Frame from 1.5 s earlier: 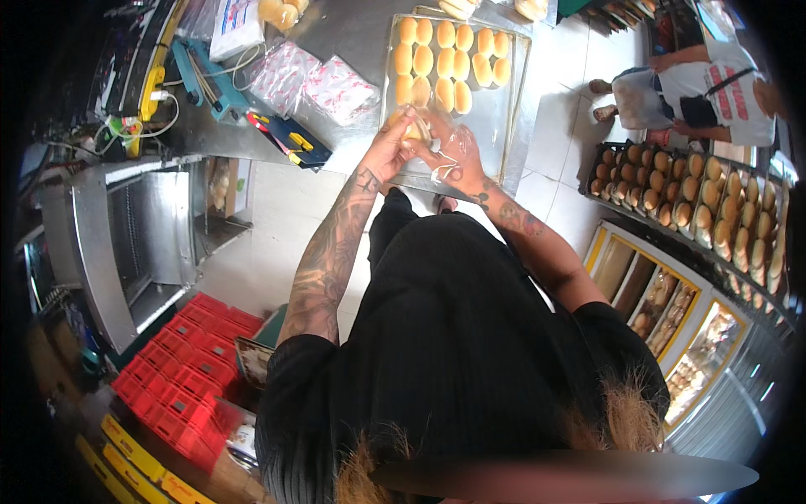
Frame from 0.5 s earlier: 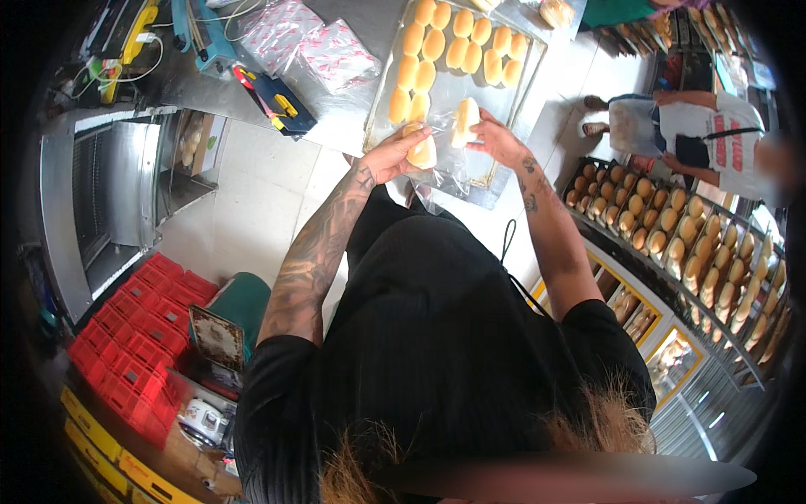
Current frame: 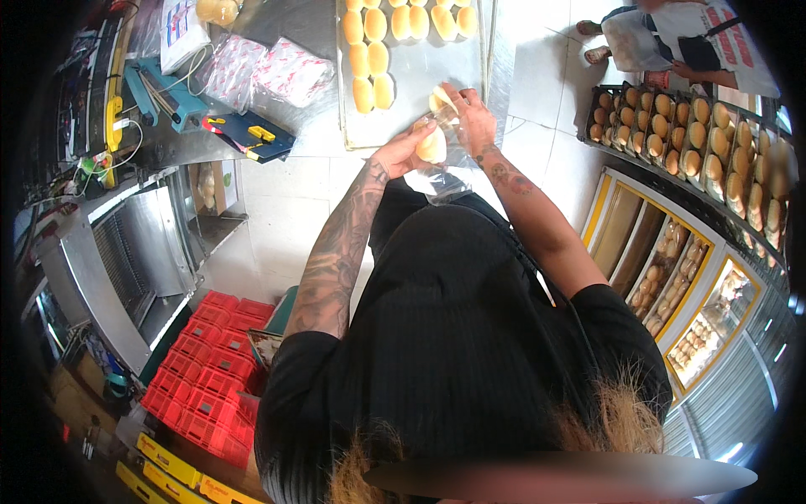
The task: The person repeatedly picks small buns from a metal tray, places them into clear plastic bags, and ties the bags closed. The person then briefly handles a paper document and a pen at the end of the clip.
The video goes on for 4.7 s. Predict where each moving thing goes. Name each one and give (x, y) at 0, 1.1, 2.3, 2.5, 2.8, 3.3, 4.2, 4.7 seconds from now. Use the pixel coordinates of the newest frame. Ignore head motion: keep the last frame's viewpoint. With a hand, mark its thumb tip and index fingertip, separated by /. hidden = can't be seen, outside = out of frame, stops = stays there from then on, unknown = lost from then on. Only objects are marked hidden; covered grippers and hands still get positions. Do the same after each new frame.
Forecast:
clear plastic bag: (437, 157) (405, 137) (322, 157) (322, 157) (307, 129) (369, 110) (403, 145) (410, 138)
small golden buns: (431, 145) (382, 143) (299, 173) (302, 171) (293, 149) (350, 123) (382, 153) (401, 153)
pair of golden buns: (442, 105) (397, 132) (287, 150) (290, 148) (278, 128) (349, 97) (377, 130) (401, 136)
small golden bun: (363, 94) (363, 94) (369, 89) (377, 92) (393, 99) (412, 98) (409, 118) (406, 117)
left hand: (432, 124)/(437, 122) (365, 123)/(381, 111) (263, 180)/(286, 140) (263, 175)/(290, 136) (251, 149)/(278, 118) (315, 105)/(343, 84) (362, 129)/(357, 107) (379, 134)/(398, 131)
right hand: (446, 114)/(446, 86) (425, 148)/(410, 108) (362, 105)/(375, 83) (386, 120)/(370, 105) (401, 128)/(401, 87) (421, 128)/(408, 72) (442, 130)/(423, 110) (422, 122)/(418, 106)

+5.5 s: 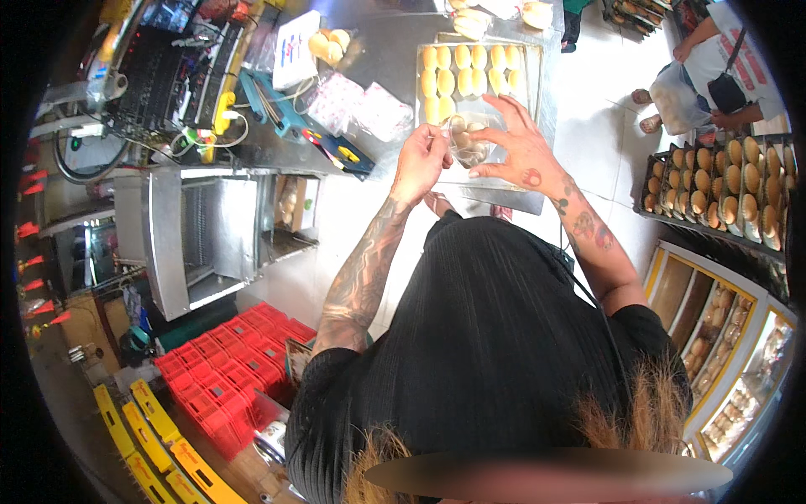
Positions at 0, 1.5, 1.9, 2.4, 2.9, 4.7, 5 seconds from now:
clear plastic bag: (467, 140) (279, 173) (290, 188) (355, 217) (351, 199) (433, 152) (455, 153)
small golden buns: (467, 149) (289, 192) (297, 199) (372, 229) hidden (439, 164) (461, 166)
pair of golden buns: (465, 139) (273, 175) (290, 190) (369, 217) hidden (440, 156) (463, 158)
small golden bun: (462, 130) (258, 164) (280, 184) (364, 205) hidden (441, 148) (465, 152)
left hand: (446, 133)/(447, 140) (291, 205)/(241, 199) (265, 193)/(299, 164) (363, 196)/(372, 188) (369, 199)/(372, 193) (424, 130)/(420, 121) (443, 134)/(436, 120)
right hand: (483, 151)/(481, 128) (285, 121)/(274, 136) (263, 167)/(270, 171) (347, 172)/(345, 186) (365, 200)/(383, 205) (439, 117)/(438, 114) (458, 171)/(463, 137)

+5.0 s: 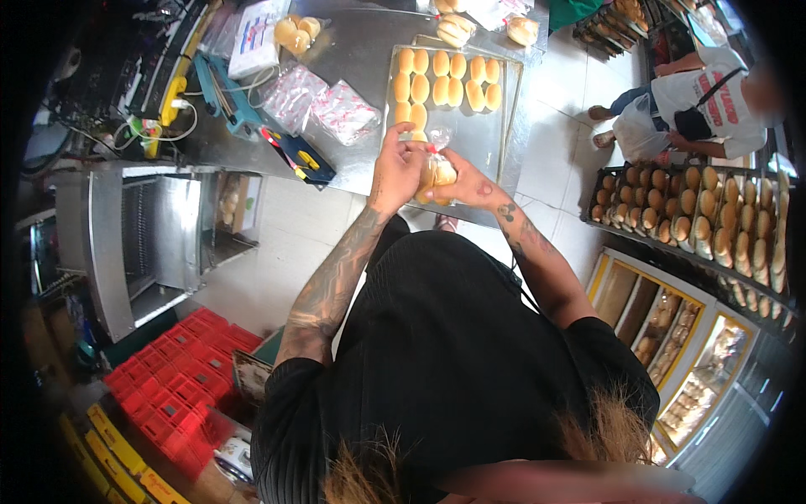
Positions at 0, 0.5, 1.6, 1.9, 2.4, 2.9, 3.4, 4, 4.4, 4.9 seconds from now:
clear plastic bag: (436, 170) (494, 26) hidden hidden hidden hidden hidden hidden hidden hidden
clear plastic bag: hidden hidden (408, 173) (344, 175) (365, 157) (378, 129) (355, 72) (383, 76) (380, 80) (385, 131)
small golden bun: (414, 147) (414, 147) hidden hidden hidden hidden (422, 143) (446, 158) (446, 158) (428, 138)
pair of golden buns: (411, 116) (411, 116) (411, 116) (411, 116) (411, 116) (411, 116) (411, 116) (417, 115) (414, 114) (414, 141)
left hand: (422, 147)/(413, 131) (370, 160)/(365, 150) (377, 158)/(380, 162) (339, 171)/(345, 187) (366, 179)/(354, 162) (416, 166)/(420, 146) (399, 106)/(359, 93) (432, 128)/(402, 105) (429, 131)/(400, 103) (410, 143)/(417, 138)
right hand: (431, 186)/(435, 149) (413, 113)/(406, 104) (385, 139)/(388, 134) (346, 186)/(331, 166) (371, 169)/(358, 149) (394, 162)/(383, 143) (412, 154)/(433, 139) (458, 166)/(448, 149) (452, 168)/(447, 146) (425, 133)/(419, 132)

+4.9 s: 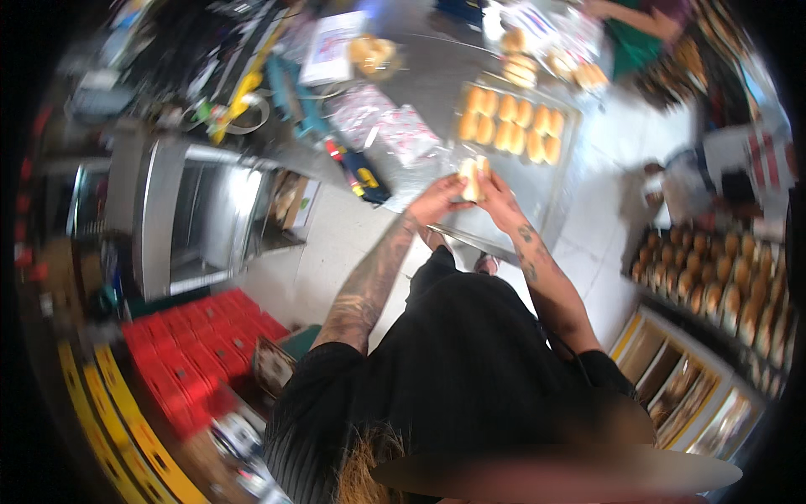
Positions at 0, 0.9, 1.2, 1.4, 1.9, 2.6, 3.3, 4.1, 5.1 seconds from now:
clear plastic bag: (443, 164) (366, 161) (372, 160) (364, 154) (365, 163) (366, 166) (367, 162) (388, 157) (405, 159)
small golden bun: (482, 176) (406, 159) (410, 160) (394, 170) (403, 158) (405, 167) (398, 176) (416, 163) hidden
pair of golden buns: (469, 179) (399, 184) (406, 183) (395, 176) (400, 188) (395, 194) (396, 189) hidden (411, 190)
left hand: (465, 179)/(473, 176) (401, 169)/(398, 158) (404, 168)/(405, 160) (396, 162)/(398, 156) (399, 168)/(404, 162) (397, 174)/(399, 167) (399, 168)/(396, 163) (412, 182)/(404, 186) (466, 191)/(462, 155)
right hand: (480, 172)/(475, 169) (405, 157)/(400, 141) (407, 166)/(401, 142) (403, 186)/(393, 150) (406, 163)/(404, 146) (405, 166)/(403, 147) (407, 187)/(400, 160) (434, 152)/(417, 160) (432, 182)/(421, 149)

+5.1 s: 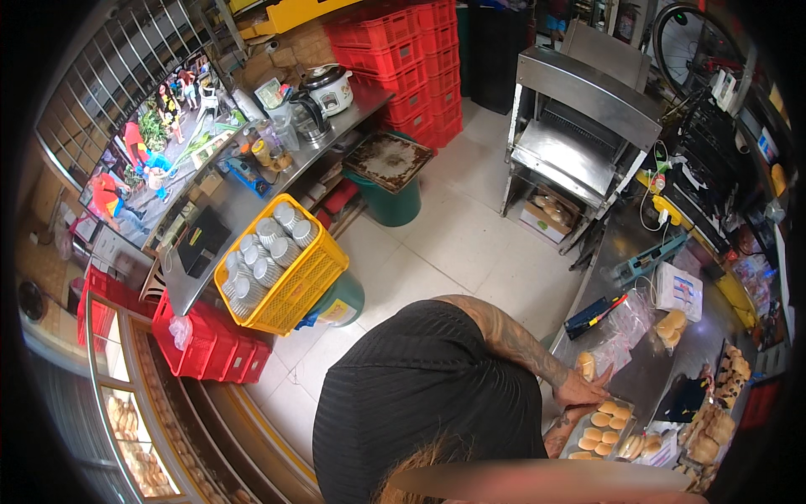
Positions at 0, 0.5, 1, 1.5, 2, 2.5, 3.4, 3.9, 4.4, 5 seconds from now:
clear plastic bag: (604, 360) (610, 365) (601, 365) (594, 367) (586, 368) (554, 426) (535, 436) (538, 443) stops
pair of golden buns: (586, 365) (600, 355) (589, 340) (584, 342) (579, 344) (564, 402) (544, 417) stops
left hand: (569, 406)/(597, 405) (615, 360)/(611, 358) (606, 337)/(603, 338) (601, 339)/(597, 343) (596, 341)/(593, 346) (583, 405)/(574, 413) (561, 429)/(550, 433) (560, 431)/(557, 425) (553, 433)/(567, 414) (541, 435)/(576, 414)
right hand: (585, 381)/(610, 375) (597, 369)/(620, 373) (596, 425)/(608, 428) (595, 421)/(606, 424) (594, 427)/(604, 430) (569, 432)/(579, 435) (543, 430)/(552, 428) (555, 439)/(564, 426) (554, 440)/(564, 432) (566, 435)/(572, 432)

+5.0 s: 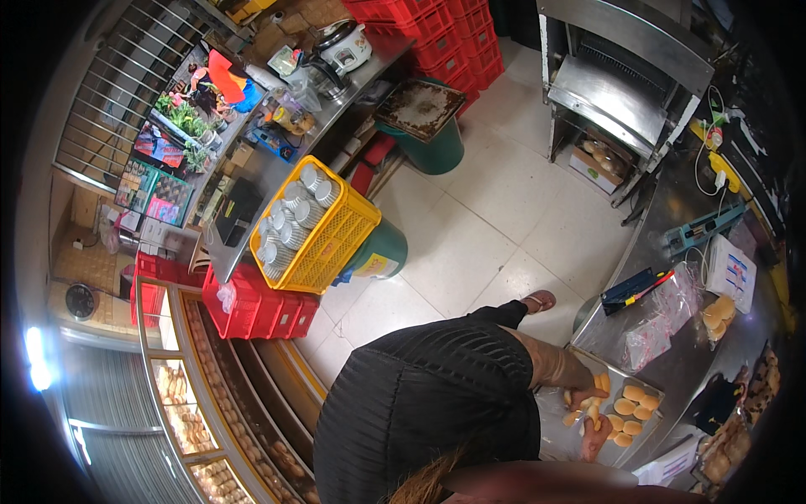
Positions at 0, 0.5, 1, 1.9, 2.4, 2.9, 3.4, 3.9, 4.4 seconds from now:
clear plastic bag: (559, 421) (559, 420) (550, 408) (541, 400) (617, 303) (610, 183) (580, 200) (608, 269) (575, 377)
pair of golden buns: (570, 398) (571, 407) (565, 397) (549, 395) (610, 293) (593, 189) (569, 201) (599, 273) (569, 372)
small golden bun: (594, 415) (594, 432) (587, 427) (573, 417) (582, 410) (632, 245) (588, 208) (611, 270) (580, 382)
left hand: (564, 414)/(605, 395) (582, 420)/(584, 418) (579, 408)/(579, 410) (562, 405)/(567, 405) (614, 268)/(624, 287) (586, 160)/(602, 171) (579, 185)/(597, 193) (614, 256)/(624, 272) (591, 360)/(593, 381)
right hand: (588, 420)/(595, 417) (604, 433)/(605, 418) (583, 397)/(589, 397) (564, 393)/(577, 400) (590, 405)/(615, 409) (615, 269)/(686, 233) (585, 228)/(600, 199) (609, 290)/(624, 271) (573, 397)/(586, 390)

